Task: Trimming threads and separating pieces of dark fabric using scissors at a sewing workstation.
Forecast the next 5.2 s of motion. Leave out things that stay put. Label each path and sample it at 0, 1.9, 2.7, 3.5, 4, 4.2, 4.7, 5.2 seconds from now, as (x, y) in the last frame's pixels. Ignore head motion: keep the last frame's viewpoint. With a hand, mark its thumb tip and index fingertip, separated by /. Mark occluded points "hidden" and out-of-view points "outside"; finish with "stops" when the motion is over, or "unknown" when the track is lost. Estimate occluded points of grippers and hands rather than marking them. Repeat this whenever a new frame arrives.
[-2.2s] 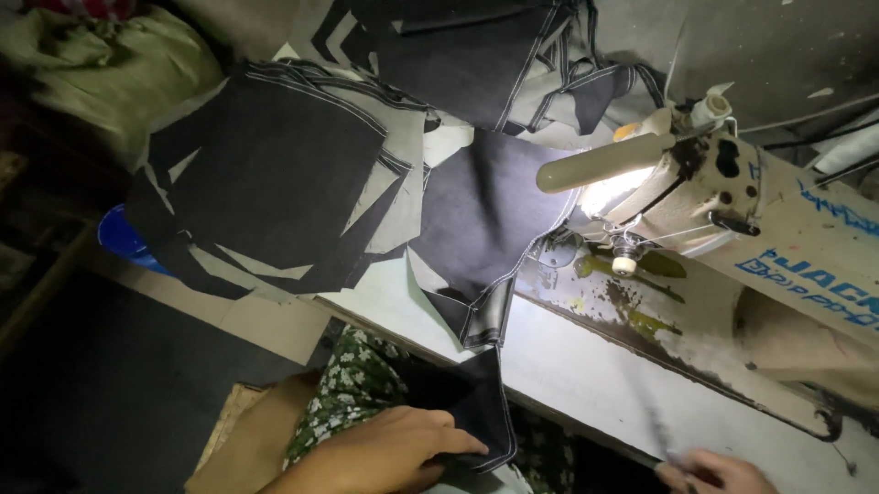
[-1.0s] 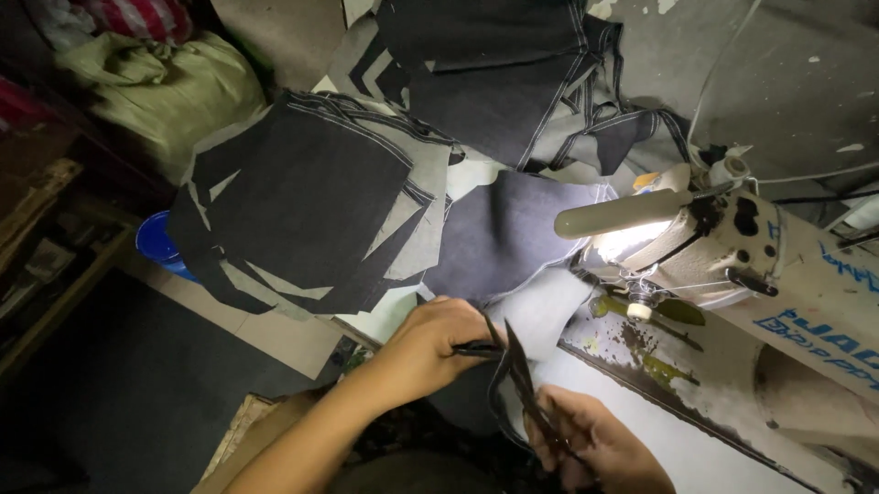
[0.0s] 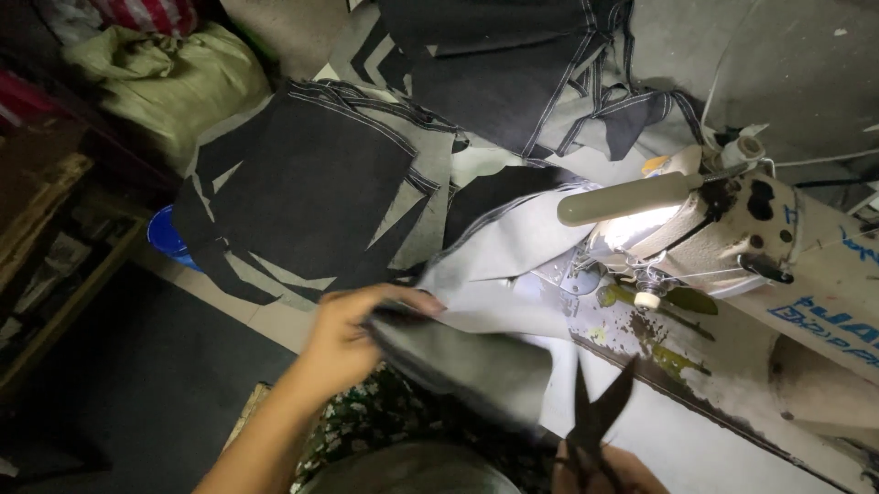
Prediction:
metal scissors: (588, 436) hidden (536, 371) (562, 420) (500, 340) (477, 292) (547, 333) (583, 380)
dark denim piece: (460, 364) (388, 183) stops
dark denim piece: hidden (514, 307) (460, 359) (438, 319) (425, 388) (424, 393) (297, 357) (285, 188)
left hand: (412, 324)/(429, 312) (560, 276)/(554, 222) (475, 368)/(491, 268) (398, 330)/(425, 330) (374, 470)/(325, 454) (350, 480)/(314, 481) (232, 319)/(254, 257) (324, 88)/(300, 11)

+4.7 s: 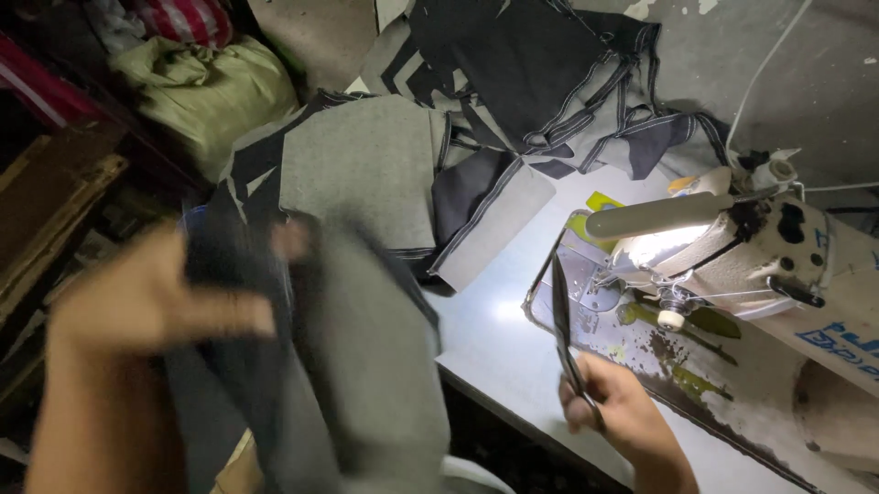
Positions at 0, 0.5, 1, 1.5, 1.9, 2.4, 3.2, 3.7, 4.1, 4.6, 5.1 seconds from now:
metal scissors: (566, 346) (599, 397) (627, 404) (536, 446) (516, 427) (545, 395) (576, 486) (536, 395) (596, 428) (649, 418) (596, 386)
dark denim piece: (323, 357) (316, 194) (310, 183) (310, 183) (310, 183) (310, 183) (310, 183) (310, 183) hidden hidden hidden
dark denim piece: (483, 213) (483, 213) (533, 319) (465, 395) (474, 350) (479, 376) (456, 370) (432, 408) (333, 200) (349, 198) (349, 198)
dark denim piece: hidden hidden (538, 280) (538, 280) (538, 280) (538, 280) (538, 280) (538, 280) (538, 280) (488, 310) (461, 325)
left hand: (267, 315)/(289, 257) (357, 101)/(340, 29) (538, 307)/(535, 296) (467, 411)/(470, 403) (480, 390)/(497, 312) (473, 373)/(491, 350) (438, 386)/(446, 377) (379, 449)/(394, 448) (297, 132)/(254, 77) (573, 372)/(588, 315) (519, 424)/(535, 387)
right hand: (568, 418)/(573, 406) (588, 429)/(599, 434) (632, 444)/(613, 442) (540, 478)/(557, 489) (526, 423)/(512, 459) (547, 467)/(556, 440) outside (564, 433)/(529, 439) (588, 484)/(594, 478) (653, 461)/(649, 470) (613, 418)/(644, 416)

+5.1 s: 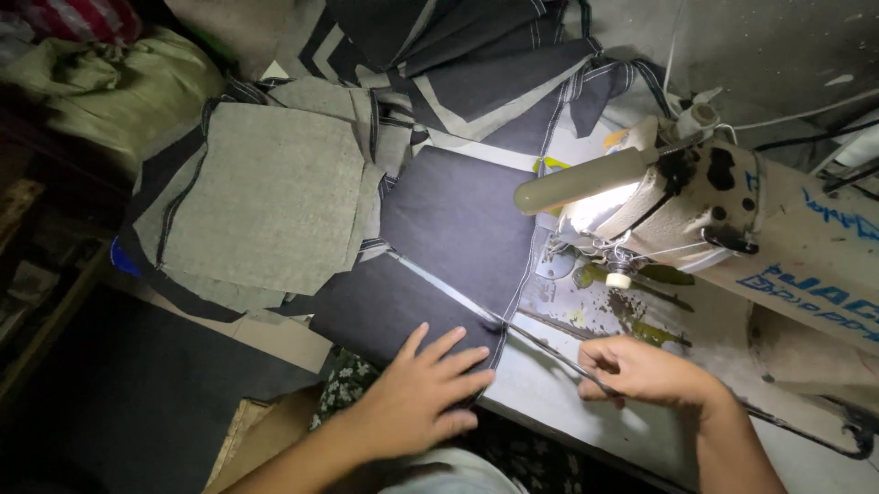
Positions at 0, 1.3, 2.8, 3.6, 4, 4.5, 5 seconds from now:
metal scissors: (556, 357) (598, 391) (620, 383) (509, 336) (514, 326) (550, 406) (573, 363)
dark denim piece: (398, 322) (430, 369) (259, 189) stops
dark denim piece: hidden (499, 163) (486, 264) (430, 364) (436, 343) (484, 318) (488, 389)
left hand: (476, 411)/(489, 371) (433, 438)/(449, 444) (462, 290)/(524, 290) (455, 445)/(462, 409) (450, 297)/(430, 253) (477, 411)/(502, 321) (450, 443)/(474, 445)
right hand: (576, 386)/(605, 380) (623, 432)/(654, 419) (631, 427)/(644, 430) (532, 373)/(554, 358) (539, 379)/(546, 370) (598, 448)/(587, 430) (622, 402)/(611, 403)

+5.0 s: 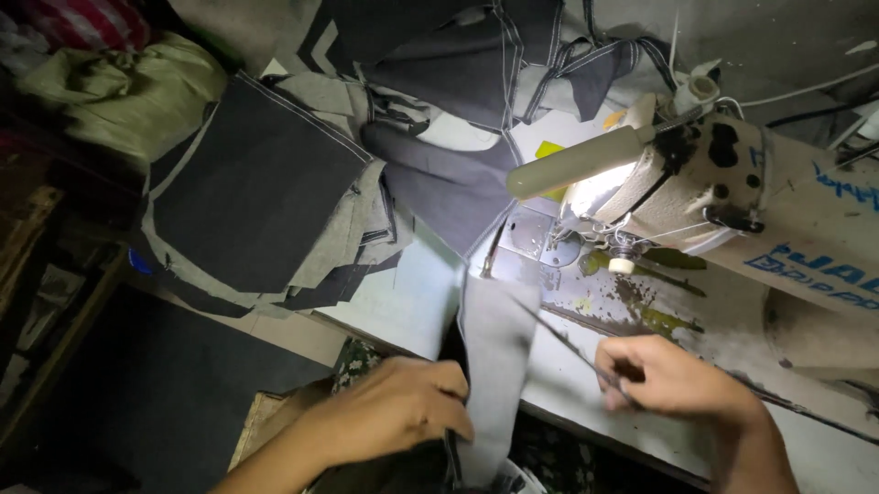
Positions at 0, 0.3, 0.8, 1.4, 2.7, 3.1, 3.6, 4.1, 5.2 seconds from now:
metal scissors: (577, 351) (527, 332) (531, 318) (597, 378) (533, 343) (558, 401) (556, 356) (561, 356) (578, 384)
dark denim piece: (488, 377) (486, 383) (465, 385) (259, 176) (266, 182) (266, 182) (266, 182) (266, 182) hidden
dark denim piece: (450, 185) (450, 185) (450, 185) (450, 185) (400, 333) (449, 299) (439, 378) (362, 428) (267, 187)
dark denim piece: hidden hidden hidden hidden (399, 103) (399, 103) (399, 103) (399, 103) (487, 296)
left hand: (450, 431)/(472, 433) (462, 456)/(472, 479) (410, 480)/outside (234, 85)/(208, 46) (466, 399)/(457, 375) (446, 339)/(493, 340) (458, 454)/(492, 476) (339, 414)/(369, 392) (490, 376)/(515, 335)
right hand: (627, 389)/(616, 391) (555, 370)/(578, 355) (564, 375)/(571, 350) (616, 430)/(624, 423) (580, 380)/(592, 358) (597, 445)/(603, 408) (587, 397)/(598, 376) (595, 383)/(608, 376) (625, 441)/(631, 431)

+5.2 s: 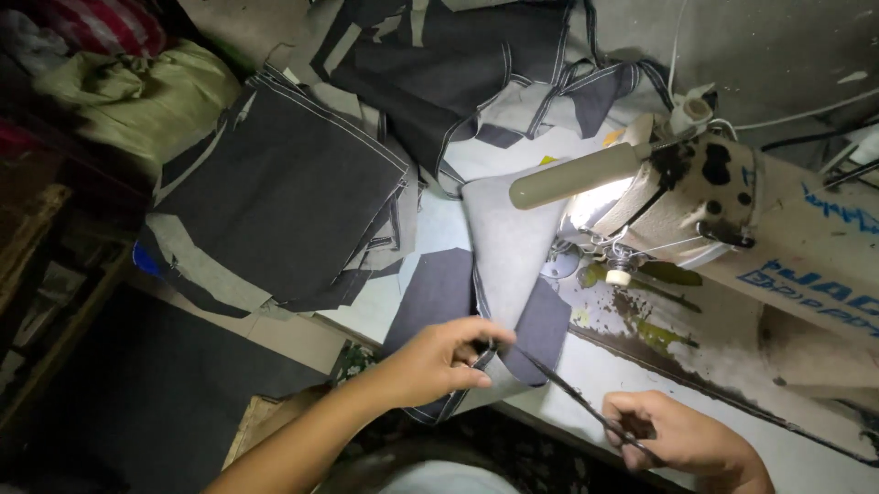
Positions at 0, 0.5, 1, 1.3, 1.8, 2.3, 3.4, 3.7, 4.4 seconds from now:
metal scissors: (574, 394) (549, 380) (569, 384) (583, 399) (509, 392) (559, 389) (610, 354) (616, 349) (561, 320)
dark denim piece: (488, 302) (487, 289) (508, 433) (502, 436) (485, 442) (395, 423) (280, 161) stops
dark denim piece: hidden hidden (466, 212) (466, 212) (466, 212) (466, 212) (446, 278) (462, 313) (451, 296)
left hand: (489, 381)/(514, 342) (456, 355)/(497, 318) outside outside outside (299, 357)/(346, 342) (492, 390)/(490, 341) (542, 248)/(509, 186) (507, 305)/(520, 246)
right hand: (620, 452)/(626, 441) (611, 426)/(589, 416) (601, 427)/(605, 407) (621, 447)/(640, 418) (544, 440)/(548, 425) (575, 456)/(593, 431) (629, 369)/(614, 403) (636, 394)/(619, 397) (584, 370)/(591, 354)

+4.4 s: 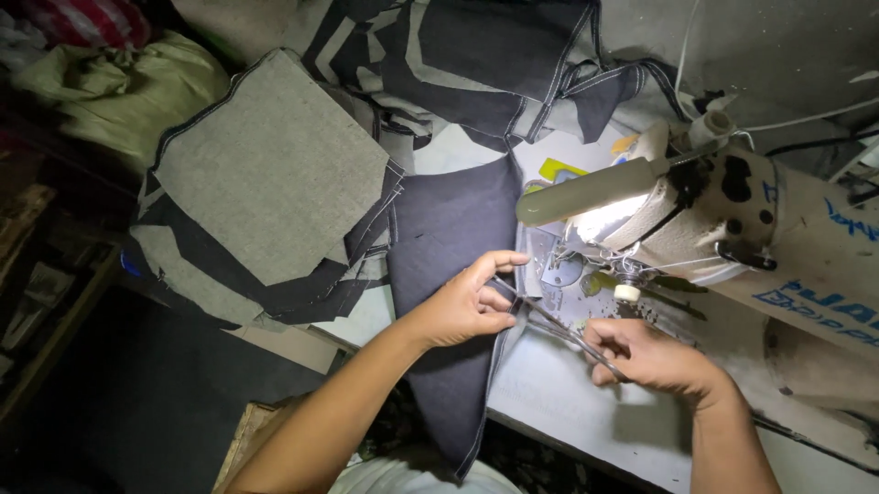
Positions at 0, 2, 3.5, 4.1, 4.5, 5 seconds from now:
metal scissors: (566, 332) (581, 369) (527, 350) (555, 355) (597, 424) (509, 387)
dark denim piece: (453, 309) (217, 302) (257, 180) stops
dark denim piece: hidden (484, 266) (410, 368) (468, 357) (407, 359) (394, 409)
left hand: (512, 322)/(525, 259) (112, 70)/(124, 41) (473, 405)/(465, 360) (468, 294)/(507, 304) (401, 456)/(433, 470) outside
right hand: (591, 385)/(598, 368) (598, 440)/(613, 422) (540, 388)/(563, 386) (567, 426)/(590, 405) (634, 471)/(610, 481) (550, 441)/(534, 425)

